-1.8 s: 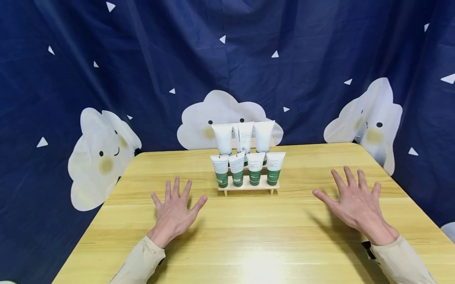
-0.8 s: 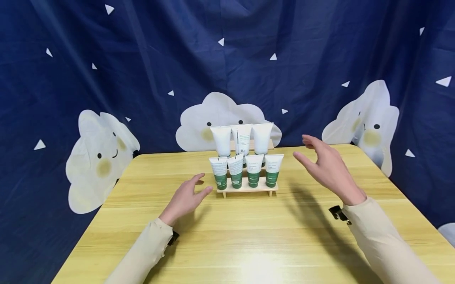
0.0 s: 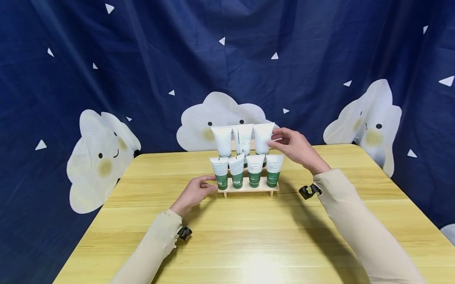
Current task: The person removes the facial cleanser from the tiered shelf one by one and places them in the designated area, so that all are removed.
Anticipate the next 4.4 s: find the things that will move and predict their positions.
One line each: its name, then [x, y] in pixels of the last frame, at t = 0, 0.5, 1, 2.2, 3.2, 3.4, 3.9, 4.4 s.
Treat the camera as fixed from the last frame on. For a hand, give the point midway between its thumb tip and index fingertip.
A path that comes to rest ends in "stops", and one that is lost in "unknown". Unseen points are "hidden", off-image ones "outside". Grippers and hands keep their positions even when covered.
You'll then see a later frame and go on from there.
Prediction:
large white tube with green cap: [262, 142] [263, 143] [264, 143] [294, 154] [288, 172] [290, 172] [289, 170] [288, 173]
right hand: [269, 138] [264, 140] [265, 139] [297, 146] [293, 161] [294, 163] [291, 163] [289, 166]

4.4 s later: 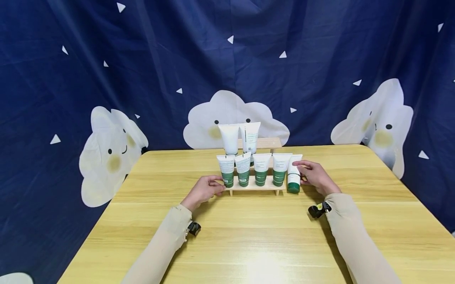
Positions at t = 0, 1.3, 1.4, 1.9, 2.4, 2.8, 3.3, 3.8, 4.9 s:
large white printed tube with green cap: [250, 141] [250, 141] [250, 141] [250, 141] [250, 141] [250, 142] [250, 142] [267, 138] [305, 151]
right hand: [296, 165] [296, 164] [298, 156] [288, 134] [266, 126] [253, 128] [254, 132] [275, 124] [314, 135]

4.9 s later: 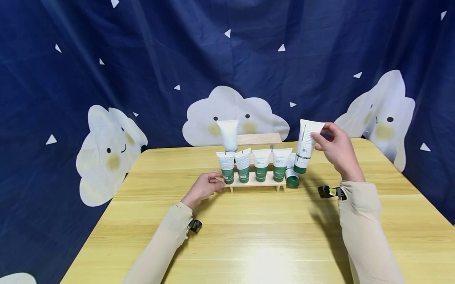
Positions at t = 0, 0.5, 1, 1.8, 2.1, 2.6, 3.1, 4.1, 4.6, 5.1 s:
large white printed tube with green cap: [306, 147] [312, 158] [310, 163] [304, 170] [301, 171] stops
right hand: [314, 130] [318, 139] [320, 147] [307, 157] [305, 159] [303, 161] [307, 152] [264, 121] [234, 123] [229, 129]

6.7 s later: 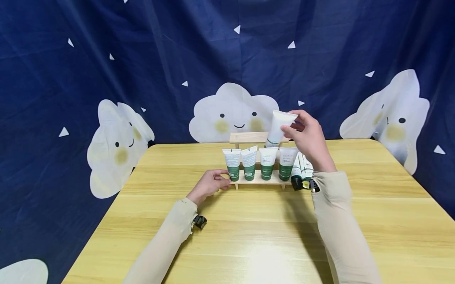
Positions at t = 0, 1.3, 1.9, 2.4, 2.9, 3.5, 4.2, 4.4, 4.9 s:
large white tube with green cap: [278, 133] [320, 139] [333, 149] [330, 161] [326, 165] [321, 171] stops
right hand: [283, 121] [328, 125] [342, 137] [334, 147] [326, 154] [324, 159] [328, 155] [330, 144] [321, 134]

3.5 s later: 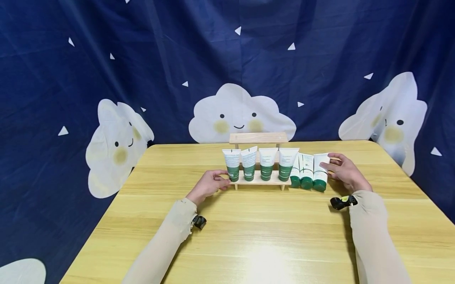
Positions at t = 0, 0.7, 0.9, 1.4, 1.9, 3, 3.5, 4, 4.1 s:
small white and green tube: [286, 164] [286, 164] [286, 164] [286, 164] [286, 164] [292, 161] [309, 155] [337, 150] [342, 150]
right hand: [323, 159] [327, 156] [329, 145] [320, 135] [295, 147] [294, 154] [313, 145] [346, 140] [353, 143]

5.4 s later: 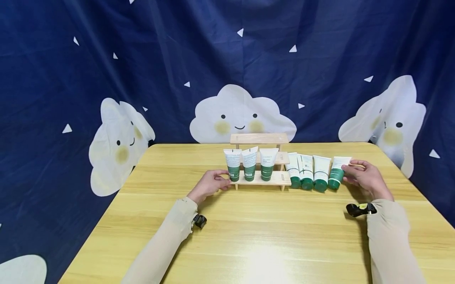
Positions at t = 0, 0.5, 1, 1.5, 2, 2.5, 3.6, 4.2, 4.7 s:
small white and green tube: [267, 164] [267, 164] [267, 164] [267, 164] [267, 164] [267, 164] [267, 164] [268, 163] [283, 155]
right hand: [345, 166] [337, 171] [338, 170] [341, 154] [330, 146] [309, 143] [270, 167] [272, 165] [284, 153]

